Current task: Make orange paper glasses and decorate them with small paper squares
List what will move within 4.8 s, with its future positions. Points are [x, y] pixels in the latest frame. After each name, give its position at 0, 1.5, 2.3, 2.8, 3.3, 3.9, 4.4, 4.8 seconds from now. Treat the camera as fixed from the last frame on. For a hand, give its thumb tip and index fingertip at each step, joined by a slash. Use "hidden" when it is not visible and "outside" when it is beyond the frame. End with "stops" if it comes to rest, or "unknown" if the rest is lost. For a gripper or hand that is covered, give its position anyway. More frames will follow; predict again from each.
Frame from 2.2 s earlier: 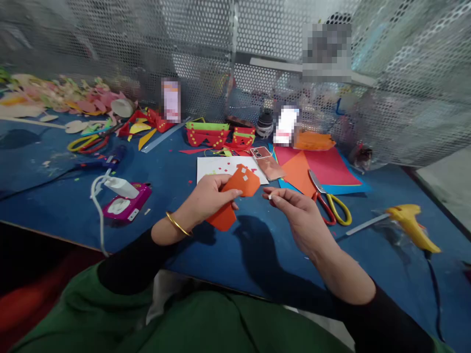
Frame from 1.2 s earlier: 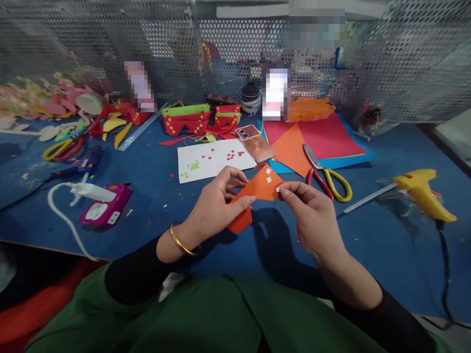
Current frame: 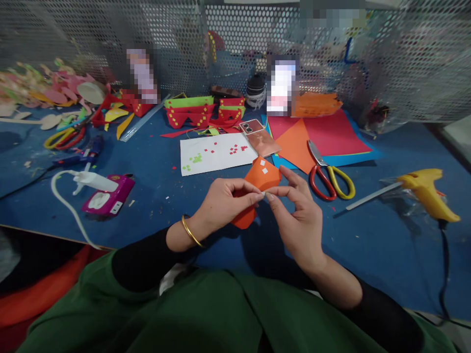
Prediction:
orange paper glasses frame: [255, 188] [258, 190] [255, 202] stops
small white paper square: [264, 194] [278, 190] [276, 191] hidden hidden [269, 193] stops
left hand: [264, 196]/[263, 198] [265, 199]/[261, 205] [271, 195]/[271, 192] [270, 195]/[271, 195] [271, 195]/[271, 196] [269, 195]/[268, 196] [270, 197]/[267, 198] [269, 198]/[267, 200]
right hand: [270, 193]/[266, 194] [280, 186]/[280, 190] [282, 188]/[280, 192] [276, 189]/[277, 192] [276, 190]/[276, 194] [275, 189]/[283, 176] stops

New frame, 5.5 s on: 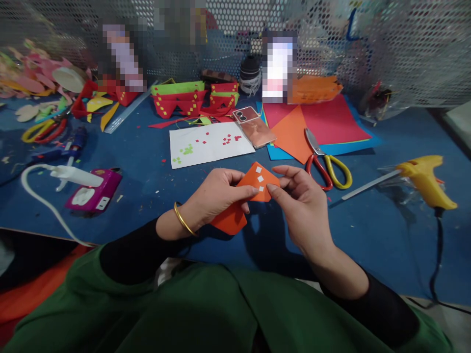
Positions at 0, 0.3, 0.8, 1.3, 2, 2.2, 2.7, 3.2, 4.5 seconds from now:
orange paper glasses frame: [244, 196] [243, 197] [248, 190] [249, 186] [246, 182] [245, 184] [243, 193] [250, 176] [244, 173]
small white paper square: [261, 188] [260, 189] [264, 188] [265, 186] [266, 183] [266, 187] [263, 199] [268, 191] [261, 185]
left hand: [260, 191]/[258, 195] [261, 190]/[257, 194] [262, 191]/[259, 189] [255, 187]/[254, 194] [247, 180]/[245, 184] [246, 184]/[246, 188] [244, 191]/[250, 194] [211, 143]/[216, 143] [223, 177]/[221, 161]
right hand: [268, 184]/[274, 171] [267, 186]/[273, 172] [266, 183]/[274, 170] [264, 182]/[273, 169] [268, 174]/[278, 162] [267, 174]/[276, 163] [272, 180]/[272, 158] [281, 175]/[283, 167] [273, 171]/[272, 161]

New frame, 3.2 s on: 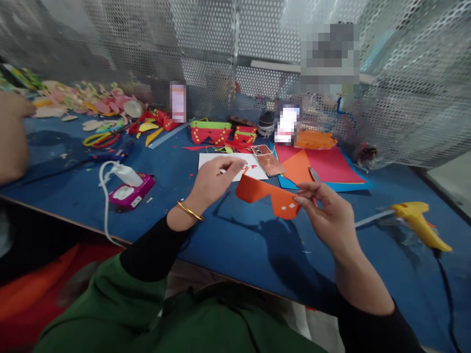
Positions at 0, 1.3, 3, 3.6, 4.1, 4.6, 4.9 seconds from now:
orange paper glasses frame: [268, 193] [263, 191] [263, 206] [263, 214] [257, 204] stops
yellow hot glue gun: [417, 221] [417, 221] [318, 183] [292, 195] [293, 212] [289, 214] [289, 214]
small white paper square: [283, 208] [276, 203] [268, 228] [263, 236] [255, 225] stops
left hand: [245, 162]/[245, 164] [245, 191]/[242, 180] [250, 193]/[245, 192] [255, 199]/[253, 201] [250, 192]/[249, 196] stops
right hand: [295, 195]/[296, 189] [288, 191]/[287, 184] [292, 193]/[296, 190] [271, 198]/[275, 196] [270, 213]/[278, 218] stops

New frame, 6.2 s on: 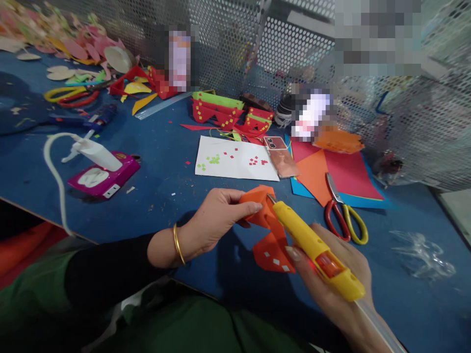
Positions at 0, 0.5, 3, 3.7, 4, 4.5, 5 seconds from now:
orange paper glasses frame: [272, 226] [272, 225] [267, 214] [256, 209] [229, 200] [215, 196] [218, 202]
yellow hot glue gun: [319, 251] [319, 252] [453, 234] [432, 246] [434, 252] stops
small white paper square: [266, 254] [267, 254] [267, 245] [257, 240] [232, 228] [219, 222] [220, 228]
left hand: [266, 207]/[265, 211] [266, 206]/[265, 211] [264, 197]/[257, 191] [246, 190]/[242, 187] [217, 182]/[214, 180] [201, 176]/[203, 178] [206, 180]/[210, 184]
right hand: [288, 244]/[297, 251] [289, 244]/[300, 256] [425, 238]/[428, 245] [425, 253]/[445, 271] unknown

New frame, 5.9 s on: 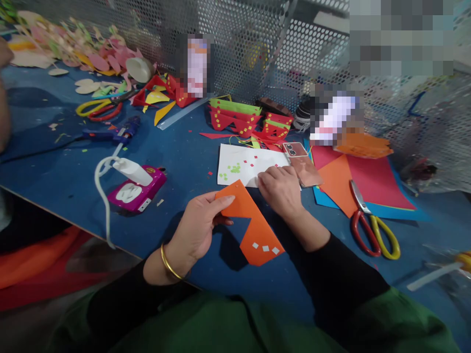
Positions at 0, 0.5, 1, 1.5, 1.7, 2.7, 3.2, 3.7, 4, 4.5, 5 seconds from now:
orange paper glasses frame: [251, 218] [266, 219] [330, 218] [325, 216] [324, 216] [319, 218] [321, 225] [325, 227] [316, 228] [315, 233] [314, 234]
small white paper square: [255, 246] [271, 250] [337, 251] [340, 249] [340, 250] [337, 260] [336, 265] hidden hidden hidden hidden
small white paper square: hidden [285, 192] [330, 217] [327, 216] [327, 217] [314, 219] [314, 223] [320, 225] [314, 230] [317, 222] [318, 218]
left hand: [238, 196]/[239, 196] [254, 197]/[254, 197] [326, 205]/[319, 204] [310, 209]/[294, 192] [315, 220]/[308, 216] [316, 219]/[311, 222] [315, 223]/[314, 227] [313, 220]/[301, 205] [308, 222]/[305, 204] [316, 222]/[315, 210] [313, 223]/[314, 211]
right hand: [261, 176]/[260, 183] [292, 189]/[286, 195] [336, 217]/[325, 219] [333, 218]/[327, 220] [333, 218]/[327, 221] [327, 224]/[321, 223] [319, 222]/[319, 228] [327, 223]/[328, 233] [321, 228]/[325, 238] [325, 222]/[323, 228] [324, 218]/[324, 225]

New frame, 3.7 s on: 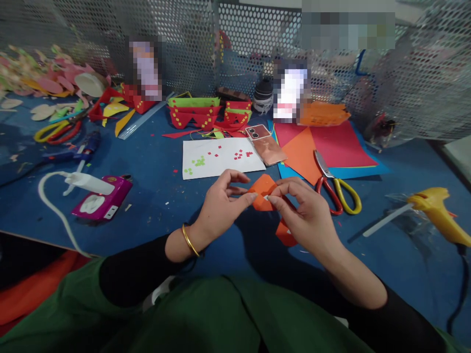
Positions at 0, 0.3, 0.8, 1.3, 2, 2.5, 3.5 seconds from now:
orange paper glasses frame: [271, 199] [266, 202] [264, 206] [264, 208] [262, 208] [270, 209] [270, 210]
left hand: [259, 195]/[251, 184] [259, 198]/[260, 183] [262, 196]/[265, 186] [261, 198]/[264, 187] stops
right hand: [272, 195]/[274, 204] [268, 201]/[271, 209] [270, 195]/[270, 200] [269, 191]/[271, 197] [267, 192]/[270, 200] [272, 189]/[280, 184] [268, 193]/[275, 186]

